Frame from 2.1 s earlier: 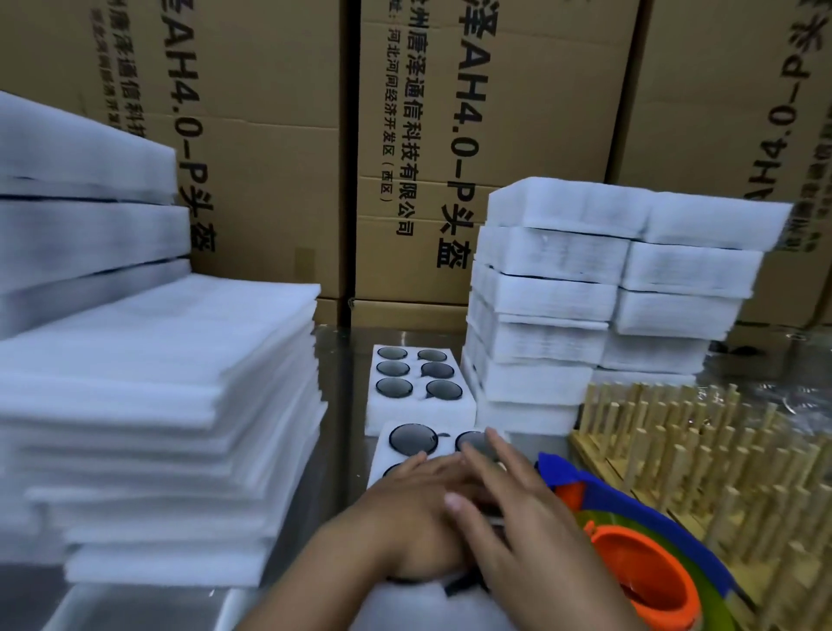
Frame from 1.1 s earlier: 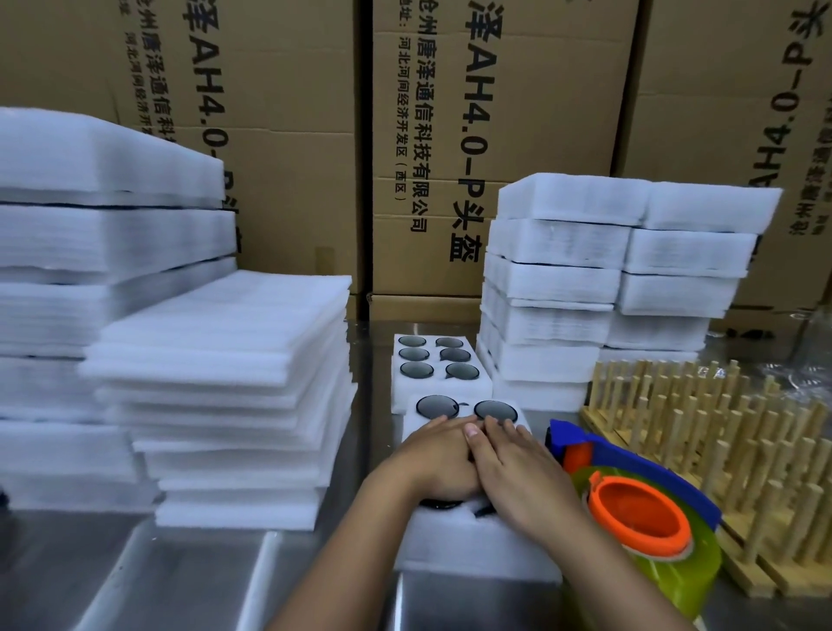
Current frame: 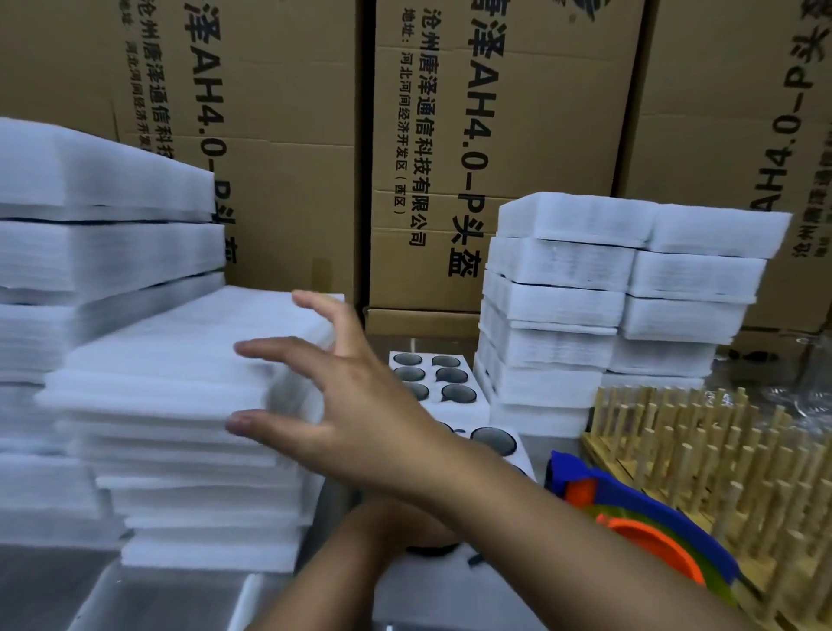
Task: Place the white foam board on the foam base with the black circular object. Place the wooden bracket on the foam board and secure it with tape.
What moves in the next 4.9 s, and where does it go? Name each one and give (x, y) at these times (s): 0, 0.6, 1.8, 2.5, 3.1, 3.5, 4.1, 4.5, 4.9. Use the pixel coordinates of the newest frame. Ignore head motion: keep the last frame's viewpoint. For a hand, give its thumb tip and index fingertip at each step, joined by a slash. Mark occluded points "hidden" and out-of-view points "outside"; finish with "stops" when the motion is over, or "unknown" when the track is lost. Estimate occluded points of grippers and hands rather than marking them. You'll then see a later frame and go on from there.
white foam board: (205, 345) (317, 301) (466, 483) (472, 489) stops
three-peg wooden bracket: hidden hidden hidden hidden hidden (630, 448) (541, 391) (497, 421) (504, 469)
left hand: outside/(521, 577) (514, 419)/(510, 405) (401, 460)/(408, 411) (523, 475)/(501, 429) (525, 476)/(503, 430) (524, 477)/(502, 431) (506, 465)/(502, 429) (504, 468)/(507, 440) (507, 464)/(490, 421)
right hand: (228, 420)/(228, 350) (421, 326)/(413, 308) (557, 566)/(551, 551) (546, 562)/(519, 552) (565, 518)/(552, 524) (639, 430)/(644, 429) (582, 353)/(576, 347) (488, 455)/(481, 428) (519, 466)/(513, 440)

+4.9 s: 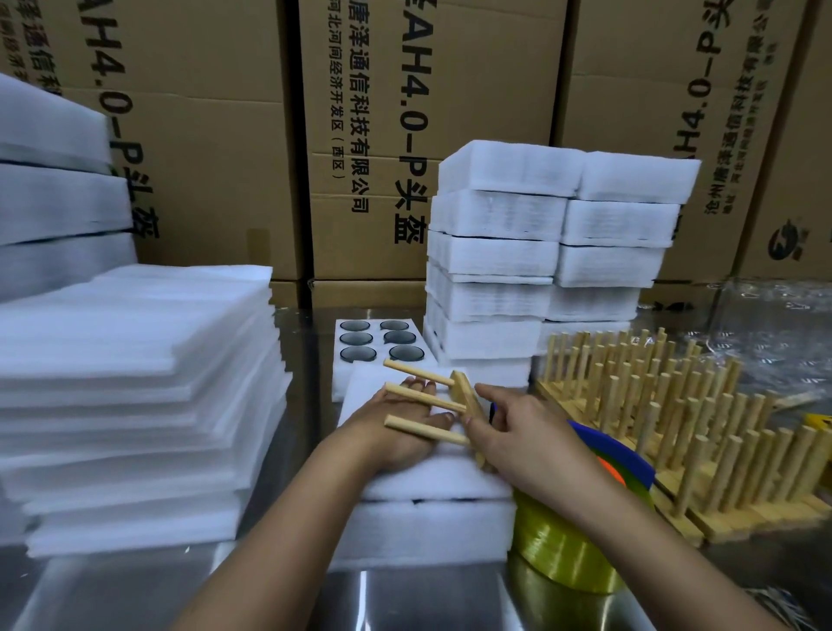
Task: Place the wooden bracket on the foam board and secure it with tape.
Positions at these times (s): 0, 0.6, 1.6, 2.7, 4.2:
blue and orange tape dispenser: (578, 507) (578, 507) (579, 493) (487, 332) (461, 350)
left hand: (451, 409)/(435, 372) (380, 359)/(373, 337) (357, 356)/(338, 340) (357, 319)/(401, 362) (375, 354)/(384, 338)
right hand: (460, 407)/(455, 385) (444, 417)/(456, 409) (580, 613)/(578, 479) (536, 317)/(525, 268) (496, 384)/(487, 297)

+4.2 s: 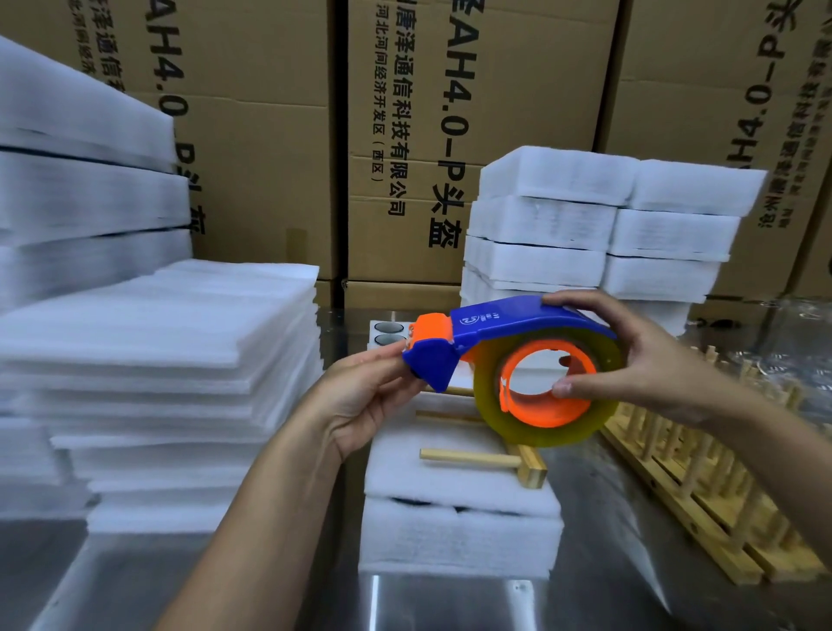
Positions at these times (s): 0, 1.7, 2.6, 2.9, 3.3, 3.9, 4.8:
white foam base with dark cups: (459, 531) (459, 531) (459, 531) (460, 533) (466, 536) (475, 529) (420, 543)
white foam board: (452, 442) (452, 442) (452, 442) (455, 442) (460, 443) (474, 434) (416, 443)
three-peg wooden bracket: (484, 429) (484, 429) (484, 429) (481, 427) (484, 428) (497, 424) (451, 433)
blue and orange tape dispenser: (523, 360) (668, 359) (634, 421) (633, 427) (634, 443) (651, 440) (622, 432)
left hand: (419, 358)/(428, 343) (361, 331)/(362, 321) (365, 417)/(364, 410) (431, 390)/(425, 412) (426, 407)/(430, 422) (411, 383)/(425, 412) (466, 402)/(424, 378)
right hand: (548, 396)/(541, 306) (723, 372)/(714, 291) (672, 430)/(643, 368) (671, 437)/(646, 373) (671, 456)/(649, 390) (688, 450)/(664, 385) (670, 448)/(641, 368)

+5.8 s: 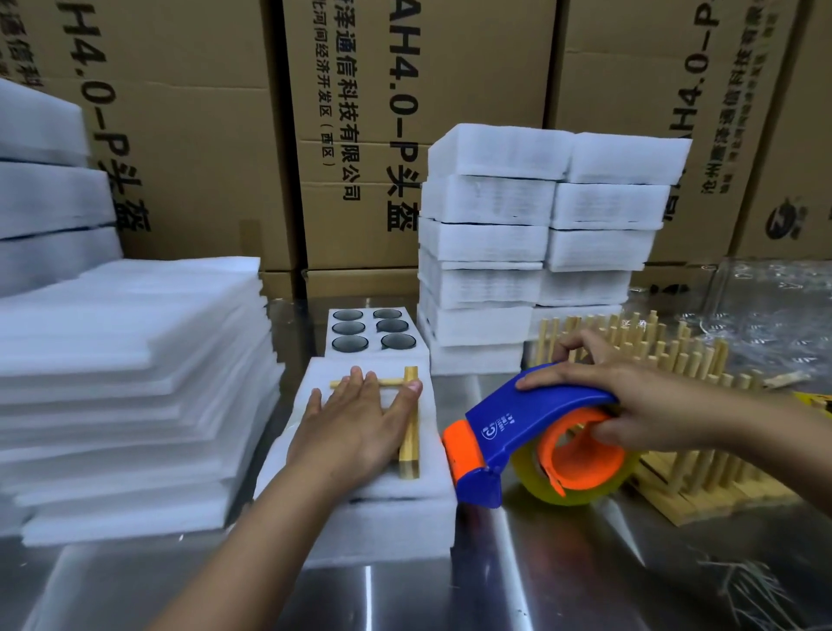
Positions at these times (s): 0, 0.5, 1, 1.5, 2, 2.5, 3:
white foam base with dark cups: (377, 519) (377, 519) (377, 519) (377, 519) (377, 519) (377, 519) (360, 515)
blue and orange tape dispenser: (549, 433) (557, 441) (557, 427) (565, 448) (580, 382) (551, 448) (522, 439)
left hand: (410, 385)/(373, 366) (412, 385)/(373, 368) (413, 385)/(374, 368) (413, 386)/(373, 368) (411, 387)/(372, 368) (411, 387)/(371, 369) (317, 369)/(323, 388)
right hand: (578, 434)/(515, 383) (583, 428)/(509, 380) (580, 408)/(500, 378) (583, 428)/(507, 400) (600, 368)/(530, 314) (536, 527)/(527, 435) (436, 409)/(426, 401)

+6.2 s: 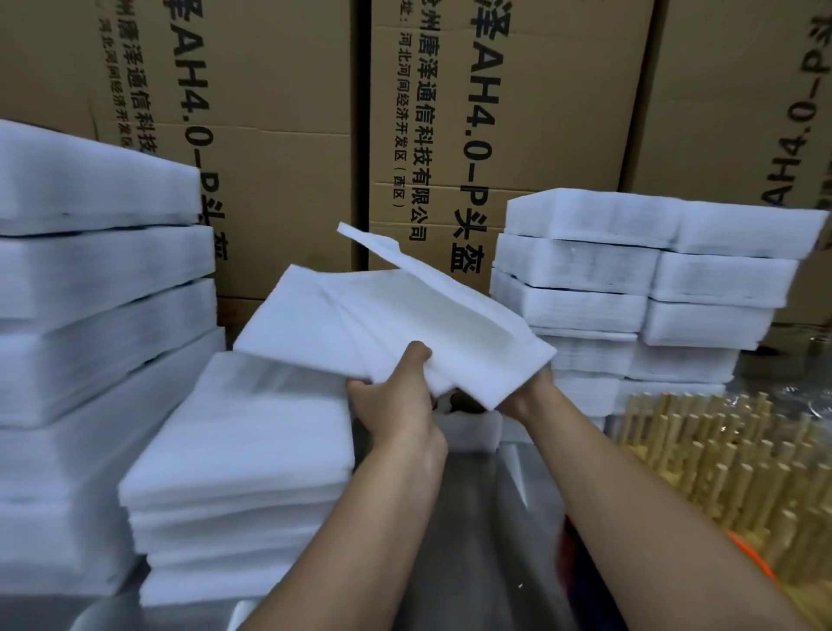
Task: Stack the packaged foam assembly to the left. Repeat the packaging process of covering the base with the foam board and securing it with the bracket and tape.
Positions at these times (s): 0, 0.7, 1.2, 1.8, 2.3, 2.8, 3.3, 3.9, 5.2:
white foam base with dark cups: (465, 419) (465, 419) (465, 419) (438, 399) (447, 436) (469, 509) (486, 555) outside outside
bunch of white foam sheets: (397, 328) (370, 328) (248, 375) (239, 380) stops
white foam board: (442, 289) (385, 302) (248, 356) (251, 360) (251, 360) (251, 360) (251, 360) (242, 363) (491, 521)
left hand: (425, 346)/(382, 348) (382, 407)/(365, 390) (416, 469)/(434, 473) (380, 474)/(388, 453) (372, 440)/(391, 437) (402, 455)/(419, 449) (418, 472)/(404, 451) (407, 474)/(415, 476) (430, 472)/(436, 454)
right hand: (497, 340)/(483, 334) (445, 327)/(432, 324) (348, 374)/(355, 364) (462, 441)/(441, 397) (466, 490)/(442, 433) (533, 579)/(461, 500) outside/(472, 548) (356, 388)/(331, 337) (600, 531)/(539, 504)

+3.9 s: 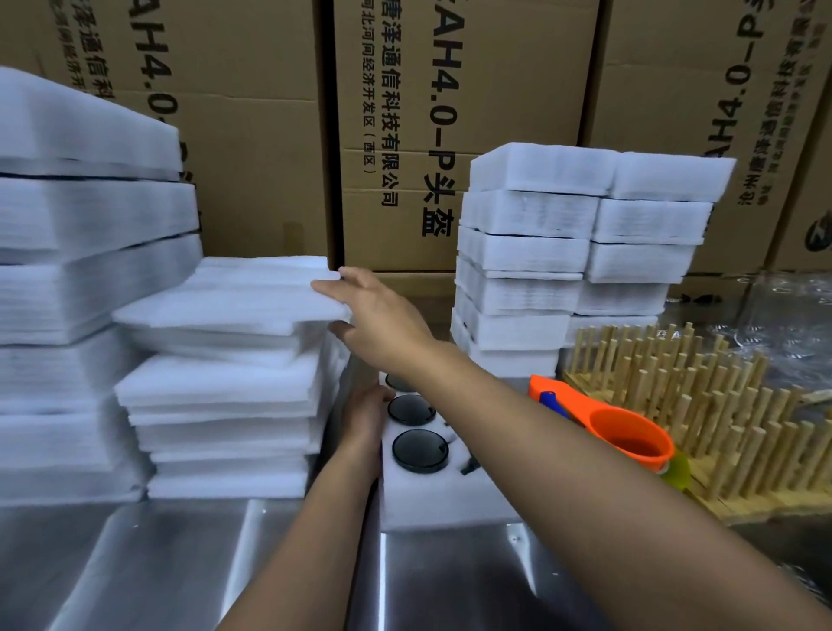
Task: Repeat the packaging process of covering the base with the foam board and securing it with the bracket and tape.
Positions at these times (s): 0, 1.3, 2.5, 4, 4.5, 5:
white foam board: (237, 299) (456, 419) stops
three-peg wooden bracket: hidden hidden (586, 368) (564, 359) (537, 343) (518, 371)
left hand: (387, 397)/(393, 394) (406, 391)/(411, 379) (486, 342)/(467, 339) (504, 388)/(463, 361) (503, 387)/(463, 361) (478, 386)/(461, 360)
right hand: (339, 317)/(314, 276) (543, 420)/(496, 405) (424, 400)/(414, 374) (573, 322)/(559, 307) (558, 318)/(540, 315) (519, 315)/(511, 302)

